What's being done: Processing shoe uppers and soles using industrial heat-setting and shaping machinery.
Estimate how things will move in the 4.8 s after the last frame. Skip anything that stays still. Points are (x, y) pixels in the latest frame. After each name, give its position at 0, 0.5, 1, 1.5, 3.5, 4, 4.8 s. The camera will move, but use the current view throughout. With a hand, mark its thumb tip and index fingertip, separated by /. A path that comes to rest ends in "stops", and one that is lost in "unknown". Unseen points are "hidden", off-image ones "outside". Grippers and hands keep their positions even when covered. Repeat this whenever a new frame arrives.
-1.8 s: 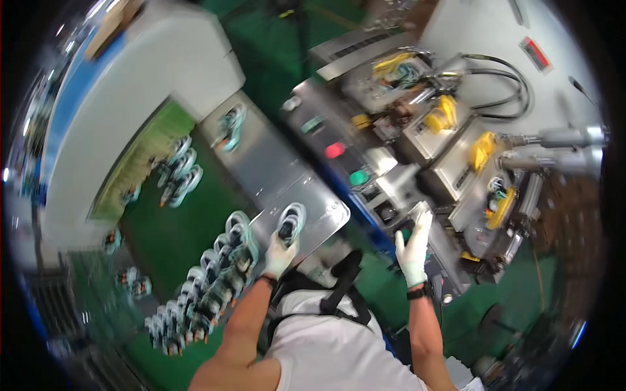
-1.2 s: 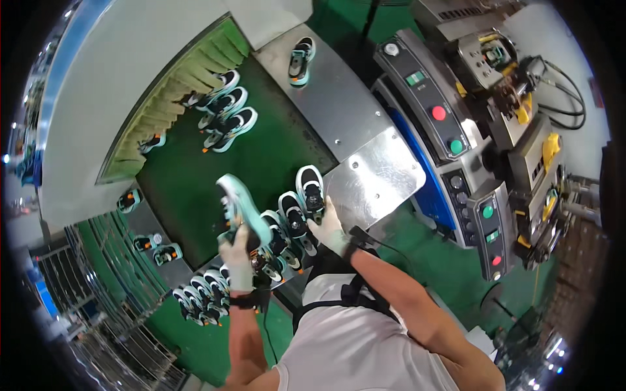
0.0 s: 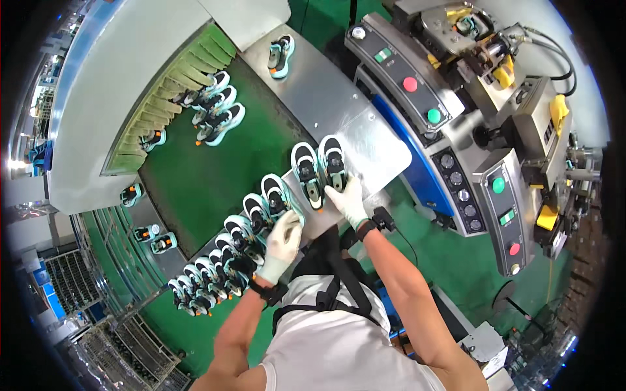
black and mint sneaker: (221, 124) (232, 113) (294, 116) (528, 110) (477, 26) (496, 30) (496, 14)
black and mint sneaker: (468, 24) (468, 24) (468, 24) (468, 24) (357, 149) (368, 145) (381, 153)
left hand: (298, 230)/(293, 213) (234, 128)/(221, 113) (289, 140)/(285, 127) (465, 40)/(464, 21) (370, 165)/(367, 152) (382, 158)/(377, 149) (372, 114)/(377, 126)
right hand: (325, 190)/(341, 173) (336, 191)/(352, 172) (359, 158)/(353, 151) (505, 160)/(486, 126) (468, 37)/(474, 45) (478, 24)/(475, 27) (402, 178)/(409, 147)

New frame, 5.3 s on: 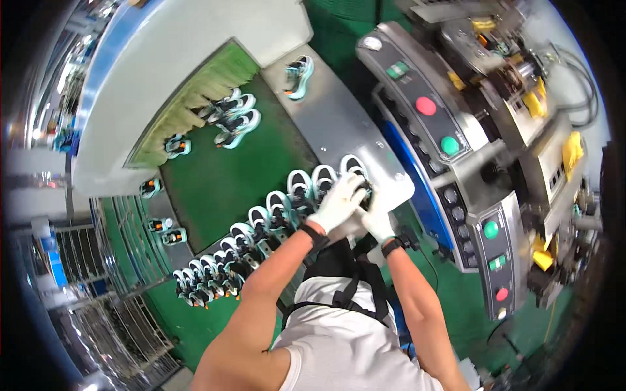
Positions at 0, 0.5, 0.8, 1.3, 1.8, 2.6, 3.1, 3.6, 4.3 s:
black and mint sneaker: (355, 178) (361, 182) (370, 180) (350, 176) stops
black and mint sneaker: (177, 147) (177, 147) (177, 143) (219, 177) (391, 228) (517, 314) (512, 311) (551, 208) (562, 214)
black and mint sneaker: (572, 226) (572, 226) (572, 226) (572, 226) (572, 226) (572, 226) (549, 196) (471, 230) (339, 125)
left hand: (359, 194)/(360, 182) (211, 178)/(203, 177) (178, 143)/(170, 143) (223, 173)/(222, 170) (384, 154)/(387, 171) (560, 224)/(561, 211) (547, 186)/(543, 182) (443, 219)/(447, 203) (325, 144)/(320, 125)
right hand: (354, 206)/(369, 185) (360, 202)/(371, 192) (373, 204)/(385, 191) (312, 200)/(331, 170) (373, 242)/(400, 210) (494, 321)/(493, 307) (492, 320)/(496, 307) (545, 206)/(545, 209) (471, 220)/(499, 203)

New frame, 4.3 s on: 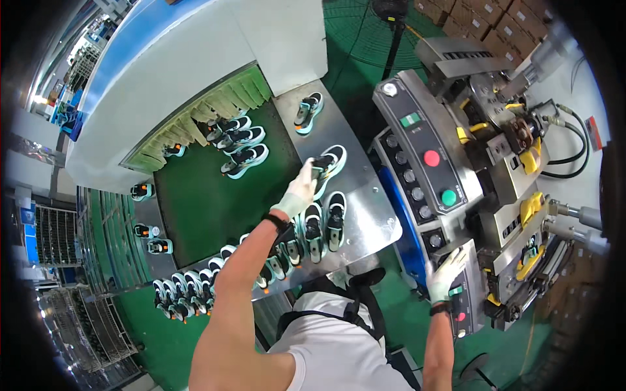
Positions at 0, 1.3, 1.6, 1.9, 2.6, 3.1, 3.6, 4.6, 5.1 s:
black and mint sneaker: hidden hidden hidden hidden hidden hidden (510, 116) (487, 104) (368, 202)
black and mint sneaker: (328, 168) (325, 184) stops
black and mint sneaker: (245, 160) (402, 265) (438, 254) (441, 249) (459, 255) (462, 253) (466, 232) (482, 228) (479, 119)
left hand: (312, 185)/(309, 165) (363, 247)/(382, 212) (388, 226)/(395, 210) (399, 210)/(402, 196) (321, 182)/(318, 174) (294, 183)/(291, 175) (462, 126)/(468, 113) (481, 98)/(477, 81) (344, 214)/(344, 193)
right hand: (442, 260)/(469, 245) (408, 266)/(377, 257) (449, 282)/(441, 261) (467, 283)/(466, 247) (470, 287)/(460, 257) (471, 287)/(460, 256) (480, 262)/(473, 234) (487, 244)/(485, 229) (472, 110)/(473, 111)

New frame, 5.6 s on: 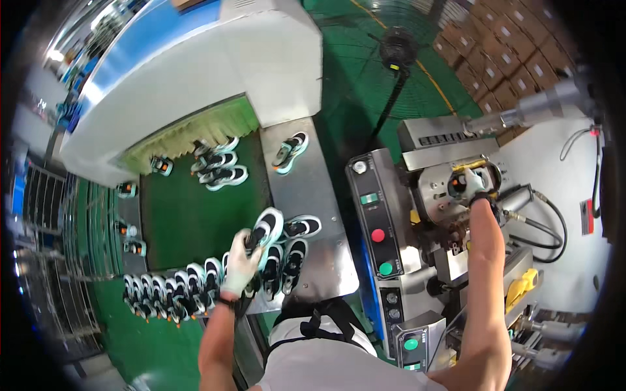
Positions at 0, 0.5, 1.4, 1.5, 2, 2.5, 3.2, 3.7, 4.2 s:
black and mint sneaker: (262, 233) (268, 215) (260, 206) stops
black and mint sneaker: (493, 308) (493, 308) (493, 308) (493, 308) (493, 308) (493, 308) (493, 308) (462, 292) (467, 319)
black and mint sneaker: (471, 182) (437, 176) hidden hidden hidden hidden hidden hidden hidden
black and mint sneaker: (161, 165) (161, 165) (112, 193) (110, 208) (136, 290) outside outside outside (485, 385)
left hand: (251, 254)/(240, 237) (273, 225)/(274, 210) (126, 197)/(125, 196) (132, 213)/(130, 211) (184, 268)/(195, 275) (313, 336)/(324, 335) (469, 311)/(473, 297) (454, 295)/(457, 283) (447, 303)/(450, 302)
right hand: (450, 168)/(447, 170) (360, 272)/(379, 251) (353, 340)/(367, 330) (340, 330)/(354, 320) (190, 310)/(205, 284) (297, 365)/(318, 337) outside/(420, 382) outside/(406, 385) (435, 371)/(436, 364)

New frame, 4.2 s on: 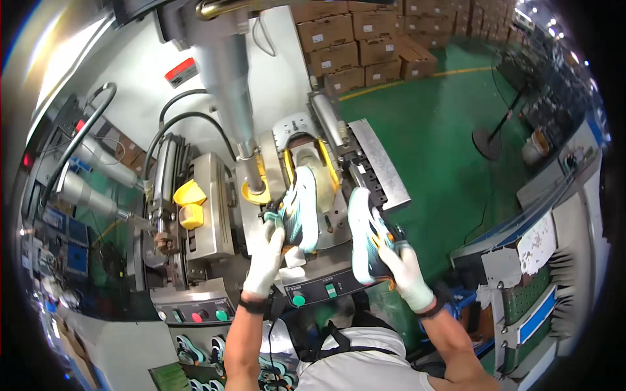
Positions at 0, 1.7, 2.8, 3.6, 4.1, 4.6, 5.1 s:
black and mint sneaker: hidden (260, 356) (534, 288) hidden hidden hidden hidden
black and mint sneaker: (300, 208) (276, 338) (535, 318) hidden hidden hidden hidden
black and mint sneaker: outside outside outside outside outside outside (216, 305)
black and mint sneaker: (372, 238) hidden hidden hidden hidden hidden (233, 176)
left hand: (278, 235)/(280, 228) (283, 355)/(270, 356) (518, 294)/(523, 270) outside outside outside/(207, 380) (167, 307)/(151, 293)
right hand: (378, 247)/(373, 238) (281, 346)/(285, 332) (528, 322)/(537, 328) (349, 319)/(351, 307) (332, 332)/(335, 319) (237, 378)/(238, 378) (238, 317)/(227, 301)

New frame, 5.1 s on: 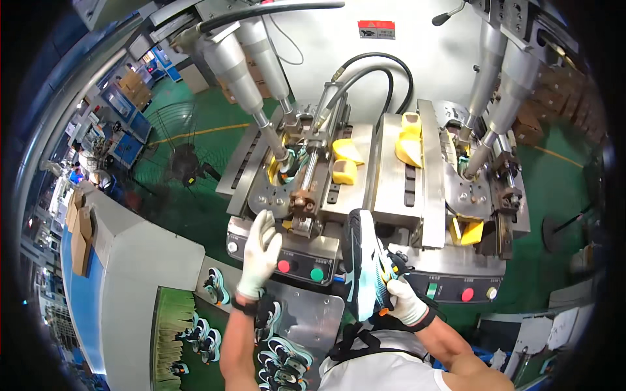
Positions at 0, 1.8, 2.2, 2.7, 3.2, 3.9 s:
black and mint sneaker: (291, 164) (286, 301) (281, 308) (282, 314) stops
black and mint sneaker: (370, 264) (317, 146) (289, 161) hidden hidden hidden
black and mint sneaker: (180, 369) (180, 369) (180, 369) (180, 369) (190, 373) (250, 362)
left hand: (277, 238)/(262, 214) (285, 328)/(275, 314) (281, 321)/(272, 312) (184, 368)/(174, 369) (189, 373)/(187, 373) (227, 346)/(244, 347)
right hand: (384, 286)/(364, 265) (302, 156)/(305, 158) (330, 267)/(319, 241) (375, 284)/(366, 262) (406, 299)/(408, 276) (258, 376)/(252, 351)

